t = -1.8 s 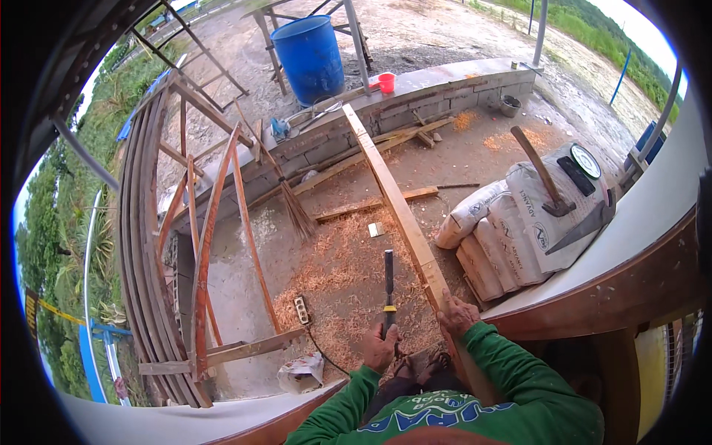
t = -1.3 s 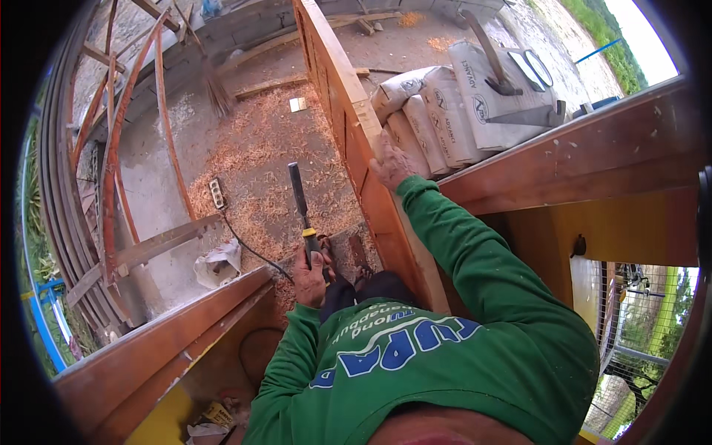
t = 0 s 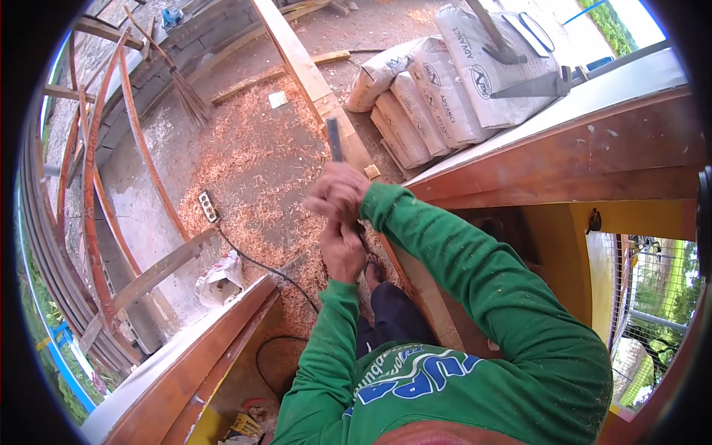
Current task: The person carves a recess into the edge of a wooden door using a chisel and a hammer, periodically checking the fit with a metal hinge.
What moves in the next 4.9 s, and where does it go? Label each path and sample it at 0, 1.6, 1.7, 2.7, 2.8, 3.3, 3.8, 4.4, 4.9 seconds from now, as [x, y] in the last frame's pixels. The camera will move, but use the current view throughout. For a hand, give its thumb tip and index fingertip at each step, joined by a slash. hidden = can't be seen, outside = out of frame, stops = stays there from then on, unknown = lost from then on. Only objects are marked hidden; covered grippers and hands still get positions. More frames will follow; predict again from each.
chisel with black and yellow handle: [342, 184] [335, 176] [334, 184] [332, 181] [331, 170] [337, 170] [335, 162] [340, 181] [340, 170]
left hand: [344, 213]/[353, 209] [333, 207]/[341, 201] [332, 211]/[340, 205] [329, 210]/[341, 204] [326, 201]/[338, 194] [333, 191]/[344, 185] [341, 194]/[350, 190] [346, 210]/[355, 205] [346, 202]/[355, 196]
right hand: [310, 201]/[327, 194] [297, 182]/[307, 179] [296, 193]/[313, 191] [286, 187]/[311, 187] [287, 174]/[312, 179] [291, 165]/[315, 169] [300, 188]/[327, 186] [301, 189]/[325, 185] [301, 181]/[326, 179]

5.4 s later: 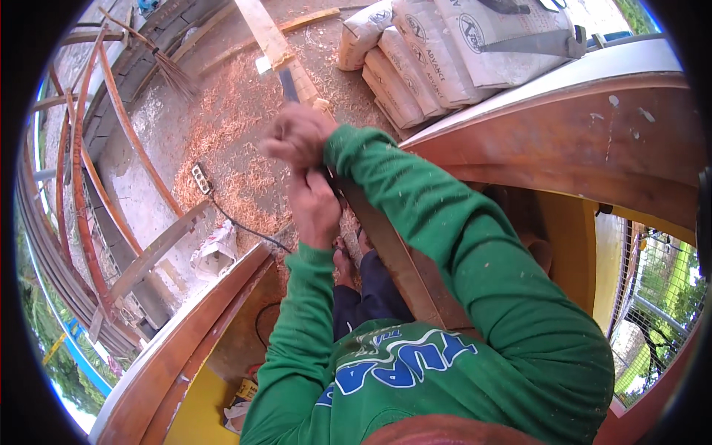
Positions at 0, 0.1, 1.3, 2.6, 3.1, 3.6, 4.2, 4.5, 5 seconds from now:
chisel with black and yellow handle: [306, 135] [316, 148] [300, 128] [292, 146] [292, 128] [288, 129] [291, 150] [293, 139] [296, 135]
left hand: [320, 169]/[327, 156] [323, 172]/[331, 162] [306, 169]/[321, 164] [298, 183]/[311, 176] [298, 173]/[309, 162] [289, 165]/[304, 160] [288, 165]/[303, 160] [292, 164]/[307, 160] [295, 168]/[308, 164]
right hand: [266, 149]/[293, 144] [272, 154]/[297, 148] [257, 132]/[290, 141] [250, 156]/[277, 156] [247, 142]/[272, 144] [240, 133]/[267, 140] [243, 133]/[268, 141] [246, 134]/[273, 141] [248, 139]/[271, 142]

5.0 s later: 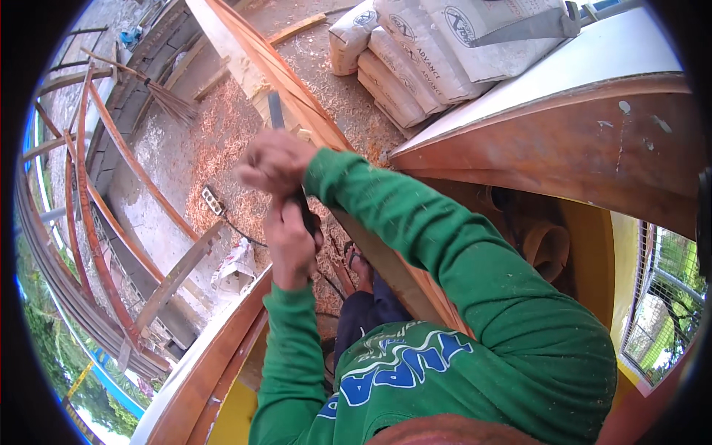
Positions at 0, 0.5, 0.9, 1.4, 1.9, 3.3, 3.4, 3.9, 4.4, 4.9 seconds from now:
chisel with black and yellow handle: [288, 162] [293, 166] [289, 158] [285, 162] [288, 171] [300, 168] [300, 174] [290, 174] [282, 158] [289, 253]
left hand: [293, 196]/[305, 190] [294, 189]/[306, 176] [299, 194]/[311, 182] [289, 192]/[302, 181] [297, 200]/[309, 192] [314, 204]/[321, 187] [315, 213]/[325, 198] [309, 214]/[319, 202] [294, 194]/[299, 173] [296, 279]/[286, 261]
right hand: [241, 174]/[266, 172] [245, 172]/[271, 167] [246, 174]/[272, 168] [237, 169]/[264, 165] [242, 181]/[268, 177] [257, 182]/[278, 178] [260, 191]/[282, 188] [251, 192]/[275, 187] [241, 157]/[262, 154] [291, 59]/[298, 59]

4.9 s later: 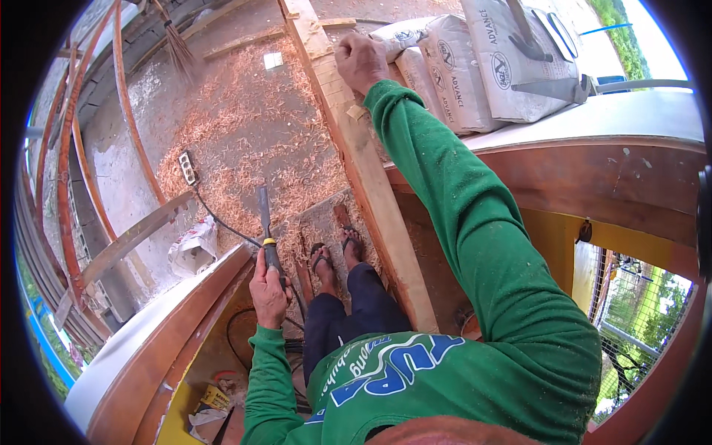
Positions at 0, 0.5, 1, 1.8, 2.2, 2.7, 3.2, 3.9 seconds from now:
chisel with black and yellow handle: [268, 236] [293, 232] [277, 230] [315, 172] [311, 152] [299, 136] [299, 126] [324, 126]
left hand: [271, 265]/[262, 244] [293, 265]/[284, 243] [293, 262]/[282, 244] [304, 200]/[311, 209] [300, 191]/[312, 202] [291, 177]/[302, 187] [287, 161]/[298, 174] [327, 163]/[337, 159]
right hand: [339, 44]/[343, 47] [343, 47]/[347, 51] [328, 153]/[316, 118] [271, 190]/[298, 187] [267, 173]/[293, 173] [260, 158]/[286, 161] [250, 141]/[275, 148] [276, 141]/[309, 142]

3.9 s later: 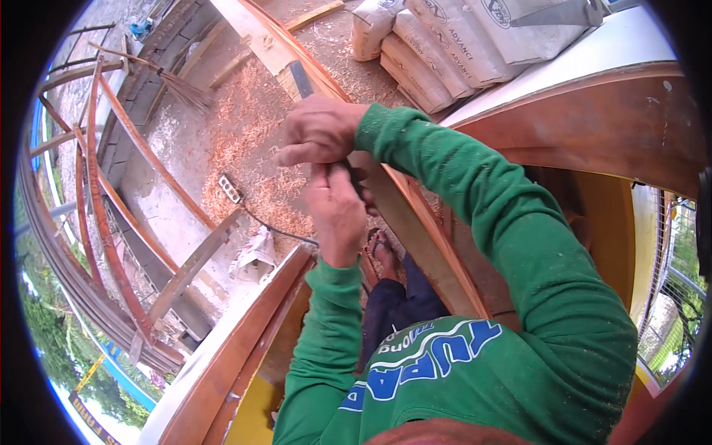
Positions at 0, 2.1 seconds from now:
chisel with black and yellow handle: [324, 129] [243, 213]
left hand: [337, 165]/[348, 157] [259, 246]/[251, 223]
right hand: [278, 161]/[316, 148] [303, 54]/[313, 49]

